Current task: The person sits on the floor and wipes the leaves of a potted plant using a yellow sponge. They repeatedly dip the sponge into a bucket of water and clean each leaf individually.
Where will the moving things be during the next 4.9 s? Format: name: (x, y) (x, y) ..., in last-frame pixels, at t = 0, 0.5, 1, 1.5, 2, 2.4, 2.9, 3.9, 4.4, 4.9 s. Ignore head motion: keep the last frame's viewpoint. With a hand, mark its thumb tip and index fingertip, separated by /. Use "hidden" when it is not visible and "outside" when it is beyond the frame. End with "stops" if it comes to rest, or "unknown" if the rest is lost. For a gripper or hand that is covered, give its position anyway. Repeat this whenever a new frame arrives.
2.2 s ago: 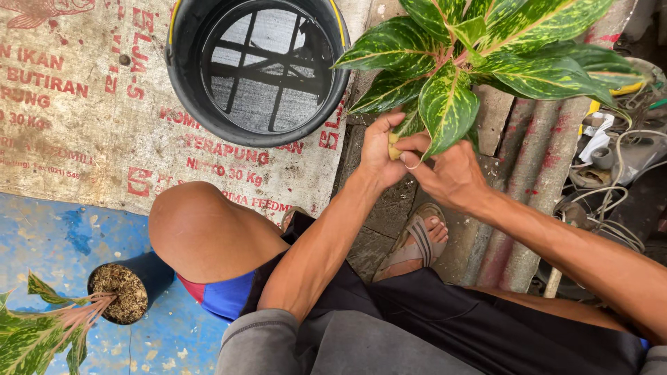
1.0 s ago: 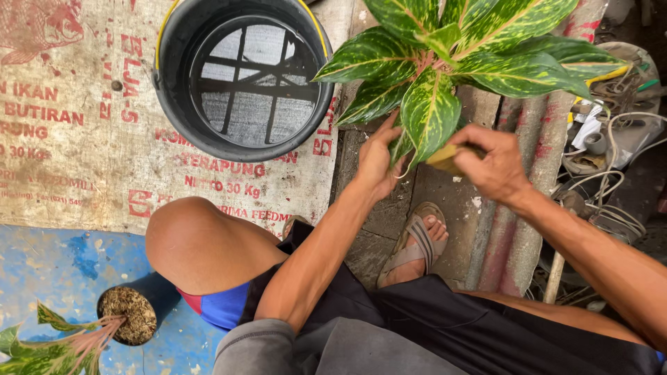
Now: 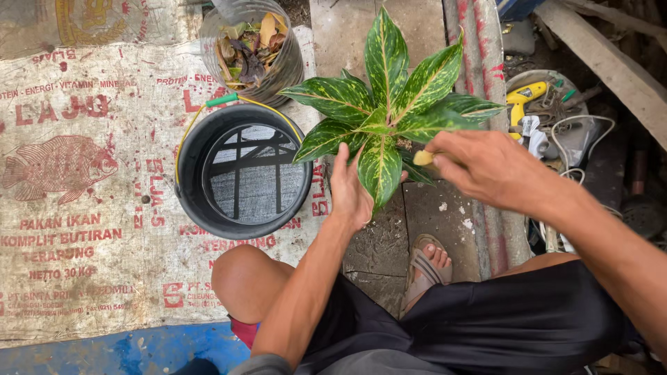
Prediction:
yellow sponge: (423, 158) (373, 173) (367, 157) (355, 173) (373, 164) (369, 195) (360, 200) (348, 187) (388, 208) (427, 178)
left hand: (348, 148)/(381, 143) (367, 181)/(373, 143) (355, 174)/(370, 151) (331, 155)/(371, 146) (323, 155)/(372, 142) (317, 155)/(369, 139) (316, 155)/(368, 137) (323, 154)/(364, 138) (375, 171)/(365, 130) (398, 198)/(384, 149)
right hand: (436, 163)/(432, 153) (399, 176)/(377, 167) (395, 157)/(372, 143) (386, 173)/(363, 169) (393, 179)/(372, 169) (396, 201)/(373, 190) (380, 221)/(361, 204) (365, 196)/(355, 188) (412, 210)/(399, 197) (444, 181)/(445, 169)

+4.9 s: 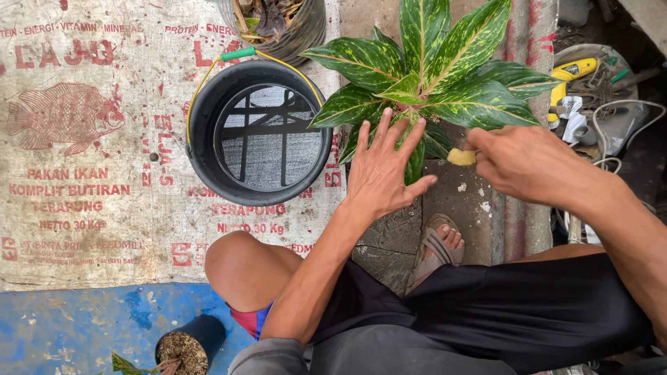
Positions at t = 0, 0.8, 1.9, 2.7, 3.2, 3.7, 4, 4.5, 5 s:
yellow sponge: (461, 157) (397, 125) (386, 155) (393, 147) (400, 148) (420, 117) (417, 125) (411, 152) (416, 116)
left hand: (425, 175)/(417, 122) (372, 127)/(391, 121) (370, 128)/(394, 121) (372, 126)/(402, 120) (367, 128)/(398, 117) (367, 132)/(396, 116) (388, 149)/(401, 122) (398, 136)/(403, 113) (371, 122)/(398, 112)
right hand: (479, 162)/(481, 149) (422, 134)/(410, 110) (412, 163)/(395, 145) (401, 156)/(397, 148) (428, 146)/(409, 136) (432, 118)/(420, 110) (429, 129)/(422, 122) (418, 140)/(409, 129) (427, 123)/(422, 111)

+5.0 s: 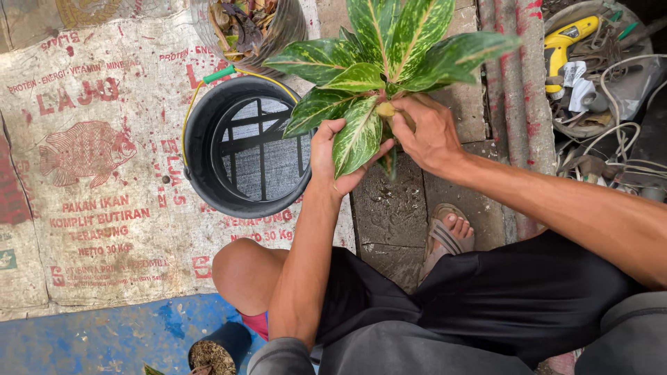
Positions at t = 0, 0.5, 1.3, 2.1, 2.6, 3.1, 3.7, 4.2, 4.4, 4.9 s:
yellow sponge: (386, 109) (372, 125) (396, 107) (447, 144) (469, 135) hidden hidden (397, 117) (383, 145) (383, 123)
left hand: (343, 122)/(369, 108) (339, 122)/(366, 109) (347, 114)/(375, 97) (342, 105)/(358, 95) (353, 183)/(361, 177) (364, 142)/(366, 131) (350, 151)/(349, 148) (402, 141)/(396, 125) (404, 146)/(395, 124) (401, 152)/(395, 130)
right hand: (397, 115)/(391, 103) (381, 135)/(372, 126) (409, 109)/(406, 97) (456, 145)/(454, 140) (472, 136)/(472, 126) (455, 109)/(458, 107) (447, 153)/(459, 150) (407, 119)/(396, 108) (403, 149)/(386, 139) (399, 127)/(384, 118)

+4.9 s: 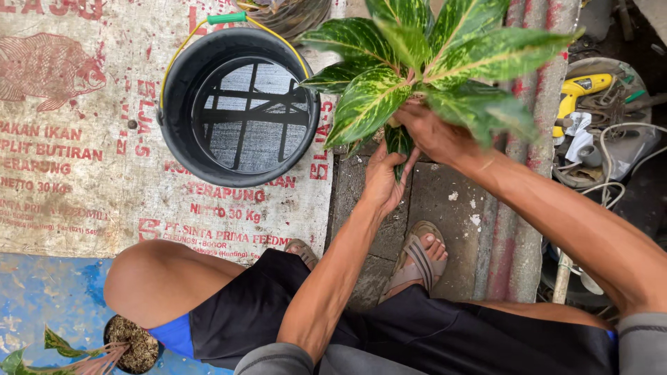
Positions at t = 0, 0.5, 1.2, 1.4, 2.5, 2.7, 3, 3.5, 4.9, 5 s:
yellow sponge: (394, 121) (386, 147) (400, 190) (455, 199) (399, 115) (392, 115) (383, 138) (388, 163) (446, 171) (446, 175)
left hand: (404, 156)/(403, 132) (360, 140)/(392, 123) (366, 137)/(387, 118) (387, 146)/(379, 126) (379, 141)/(388, 136) (385, 144)/(392, 127) (377, 139)/(389, 128) (384, 142)/(390, 127) (381, 145)/(381, 133) (382, 144)/(378, 137)
right hand: (409, 129)/(396, 116) (406, 152)/(393, 146) (417, 190)/(411, 186) (460, 201)/(456, 200) (408, 127)/(403, 123) (403, 125)/(395, 118) (399, 146)/(389, 142) (403, 175)/(391, 167) (461, 173)/(452, 169) (461, 178)/(451, 172)

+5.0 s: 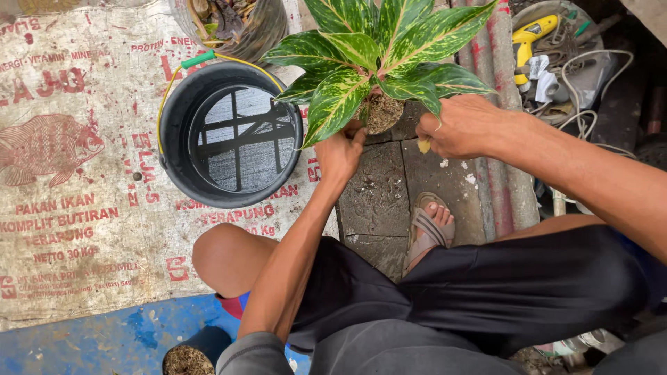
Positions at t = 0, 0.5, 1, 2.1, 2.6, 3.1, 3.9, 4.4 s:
yellow sponge: (424, 145) (431, 153) (435, 148) (427, 148) (440, 137) (516, 100) (378, 118) (368, 119)
potted plant with broad green speckled leaves: (376, 83) (376, 83) (376, 83) (383, 65) (374, 80) (376, 87) stops
left hand: (362, 133)/(357, 129) (362, 137)/(366, 122) (350, 141)/(357, 125) (372, 83)/(361, 78) (373, 90)/(372, 81) (380, 111)/(394, 117) (376, 158)/(377, 149) (367, 142)/(367, 108)
right hand: (438, 143)/(429, 141) (446, 150)/(435, 148) (450, 149)/(439, 144) (442, 145)/(432, 145) (452, 136)/(442, 133) (533, 100)/(522, 87) (401, 121)/(387, 108) (386, 128)/(376, 113)

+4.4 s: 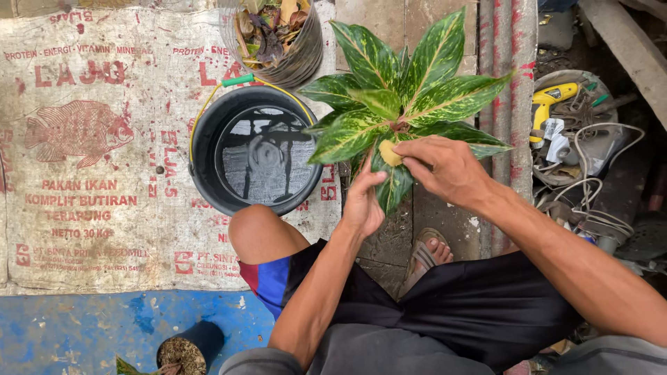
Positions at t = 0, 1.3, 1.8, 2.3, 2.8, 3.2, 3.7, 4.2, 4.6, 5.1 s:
yellow sponge: (390, 153) (396, 135) (385, 136) (374, 151) (368, 170) (368, 172) (366, 201) (457, 138) (452, 191) (405, 116)
left hand: (385, 173)/(389, 139) (368, 172)/(382, 153) (376, 176)/(375, 128) (346, 145)/(376, 137) (341, 144)/(390, 141) (337, 140)/(391, 139) (345, 147)/(380, 135) (391, 184)/(380, 147) (413, 189)/(401, 143) (370, 119)/(367, 132)
right hand: (406, 164)/(398, 149) (409, 140)/(402, 133) (396, 142)/(390, 132) (390, 159)/(381, 151) (388, 167)/(378, 160) (388, 175)/(379, 167) (383, 216)/(378, 207) (473, 144)/(468, 130) (463, 189)/(464, 182) (409, 129)/(416, 121)

